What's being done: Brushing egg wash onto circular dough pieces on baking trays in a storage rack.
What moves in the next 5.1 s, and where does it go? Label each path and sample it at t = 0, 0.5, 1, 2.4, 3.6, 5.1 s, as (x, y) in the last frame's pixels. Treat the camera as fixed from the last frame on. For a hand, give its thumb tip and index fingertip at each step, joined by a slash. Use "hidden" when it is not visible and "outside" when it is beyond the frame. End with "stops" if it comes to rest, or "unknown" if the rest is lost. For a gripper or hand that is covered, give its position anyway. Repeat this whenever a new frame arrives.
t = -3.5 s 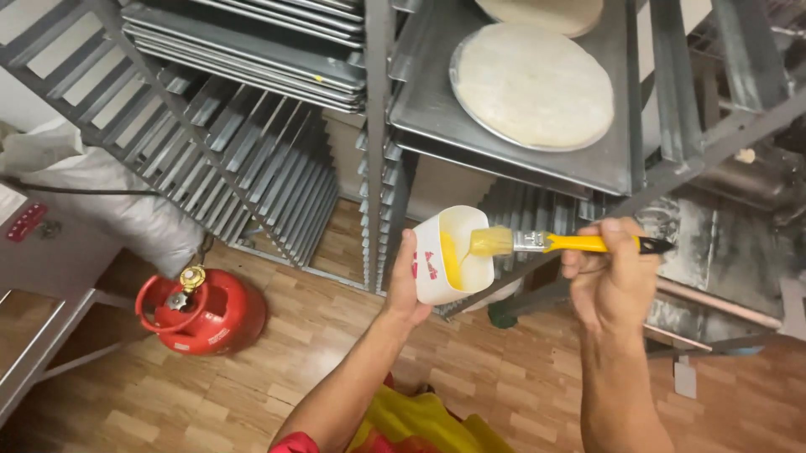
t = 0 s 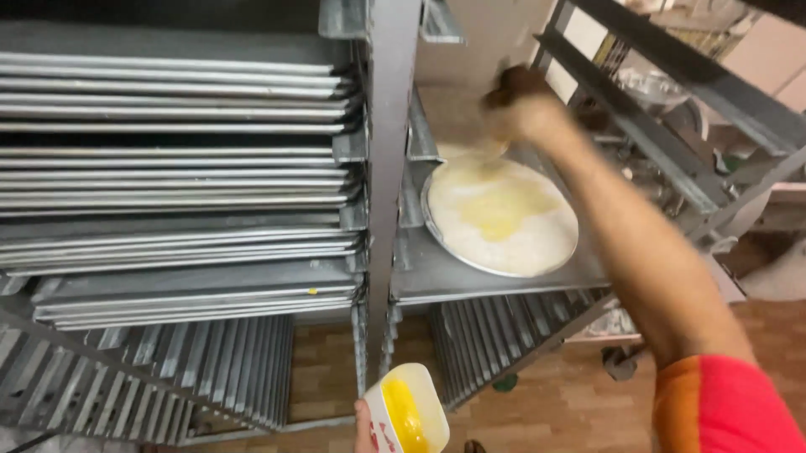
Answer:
white plastic tub with red print: hidden (403, 426) (401, 426) (403, 430) (418, 419) (404, 405)
brush with yellow and black handle: (501, 116) (552, 145) (531, 153) (619, 208) (538, 187) (548, 128)
right hand: (498, 98)/(500, 106) (524, 110)/(529, 112) (515, 141)/(532, 158) (609, 188)/(607, 209) (538, 169)/(538, 189) (548, 109)/(542, 122)

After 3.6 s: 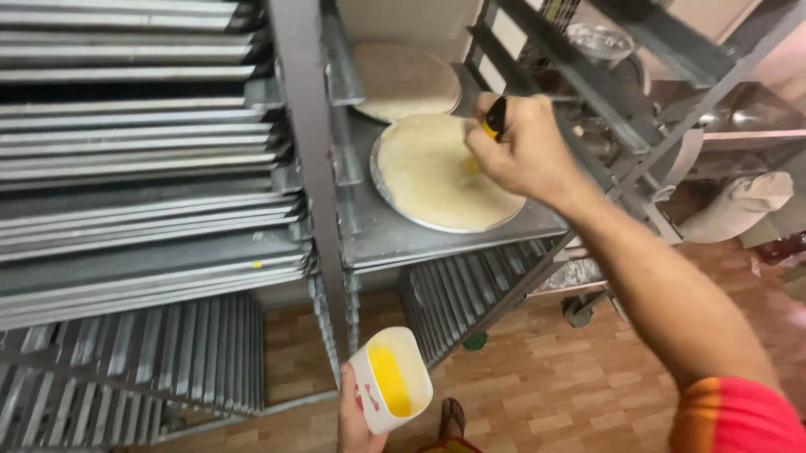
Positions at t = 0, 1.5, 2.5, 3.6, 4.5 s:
white plastic tub with red print: (389, 379) (374, 368) (413, 323) (427, 318) (414, 328)
brush with yellow and black handle: (485, 136) (494, 79) (504, 285) (496, 100) (488, 77)
left hand: (342, 366)/(376, 356) (329, 356)/(361, 354) (361, 311)/(401, 291) (370, 307)/(413, 283) (357, 317)/(400, 297)
right hand: (485, 118)/(486, 138) (493, 59)/(488, 73) (493, 274)/(494, 293) (492, 81)/(504, 96) (445, 51)/(473, 51)

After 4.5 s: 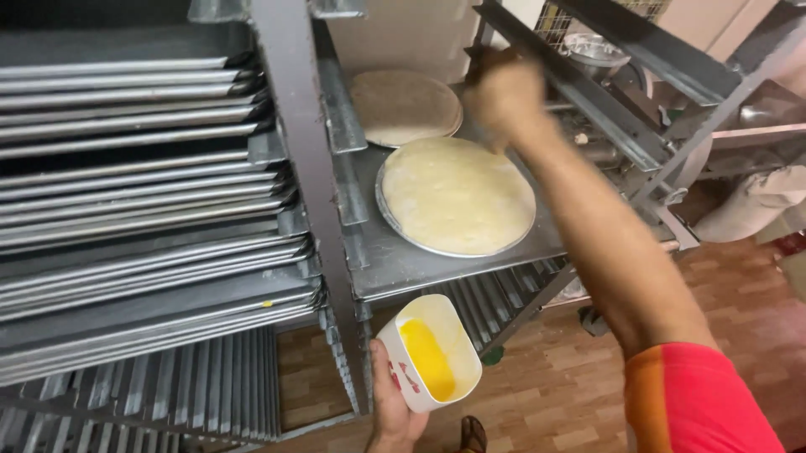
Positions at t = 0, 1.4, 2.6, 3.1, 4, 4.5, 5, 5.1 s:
white plastic tub with red print: (428, 352) (415, 370) (429, 378) (425, 380) (418, 378) (412, 375) (419, 364) (422, 368)
brush with yellow and black handle: (489, 98) (452, 102) (450, 202) (448, 215) (539, 166) (516, 127) (524, 121) (505, 125)
left hand: (371, 344)/(413, 321) (359, 363)/(399, 333) (374, 368)/(414, 345) (373, 366)/(410, 348) (367, 362)/(404, 346) (363, 360)/(396, 346) (373, 353)/(403, 340) (374, 351)/(404, 342)
right hand: (444, 77)/(472, 74) (440, 80)/(436, 90) (455, 159)/(472, 189) (452, 179)/(453, 206) (540, 148)/(532, 166) (508, 114)/(503, 121) (516, 113)/(508, 125) (504, 96)/(506, 118)

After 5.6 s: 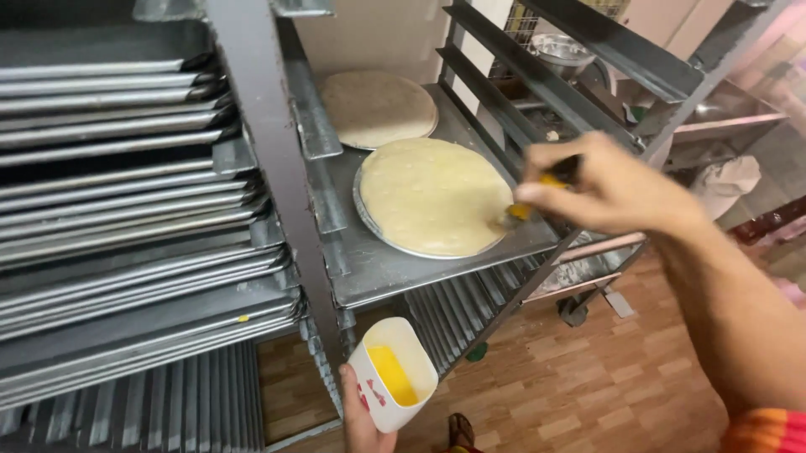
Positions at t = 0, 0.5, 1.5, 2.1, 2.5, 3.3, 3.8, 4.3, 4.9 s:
white plastic tub with red print: (392, 374) (397, 381) (393, 383) (406, 374) (409, 373) (393, 376) (389, 375) (396, 375) (371, 384)
brush with yellow and black handle: (535, 195) (549, 170) (551, 148) (527, 205) (527, 220) (519, 175) (538, 151) (472, 96) (411, 95)
left hand: (342, 366)/(374, 348) (351, 370)/(384, 351) (347, 375)/(377, 354) (360, 363)/(392, 347) (365, 357)/(395, 348) (347, 367)/(376, 353) (343, 365)/(375, 356) (348, 362)/(381, 358) (324, 385)/(357, 371)
right hand: (519, 186)/(514, 203) (521, 164)/(532, 182) (535, 122)/(547, 151) (508, 198)/(524, 221) (513, 190)/(518, 219) (496, 180)/(515, 199) (517, 135)/(535, 159) (457, 92)/(479, 110) (397, 85)/(393, 92)

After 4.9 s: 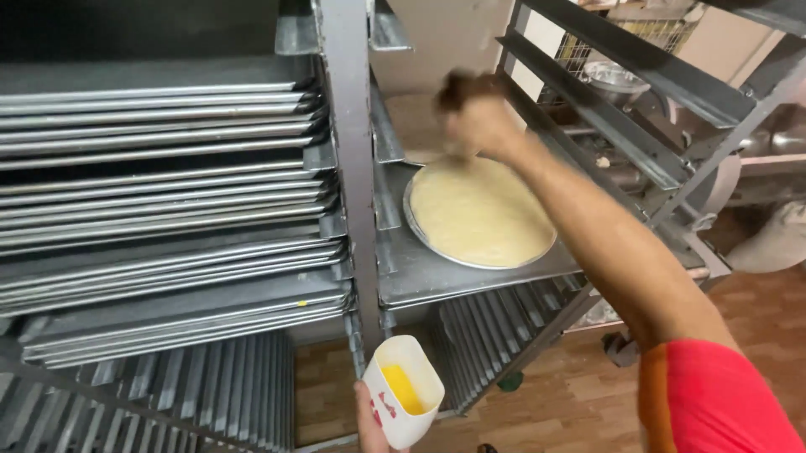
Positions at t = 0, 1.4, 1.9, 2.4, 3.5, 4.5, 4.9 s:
white plastic tub with red print: (402, 390) (428, 405) (429, 395) (452, 381) (513, 364) (512, 308) (526, 310)
brush with yellow and black handle: (457, 120) (527, 204) (634, 266) (513, 395) (585, 358) (609, 251) (600, 259)
left hand: (357, 385)/(389, 377) (384, 390)/(417, 375) (378, 382)/(416, 363) (399, 366)/(434, 356) (493, 375)/(463, 326) (455, 336)/(469, 295) (467, 339)/(482, 290)
right hand: (444, 110)/(440, 116) (526, 190)/(515, 203) (658, 223)/(676, 267) (492, 397)/(503, 406) (588, 331)/(592, 357) (677, 208)/(639, 244) (662, 252)/(639, 255)

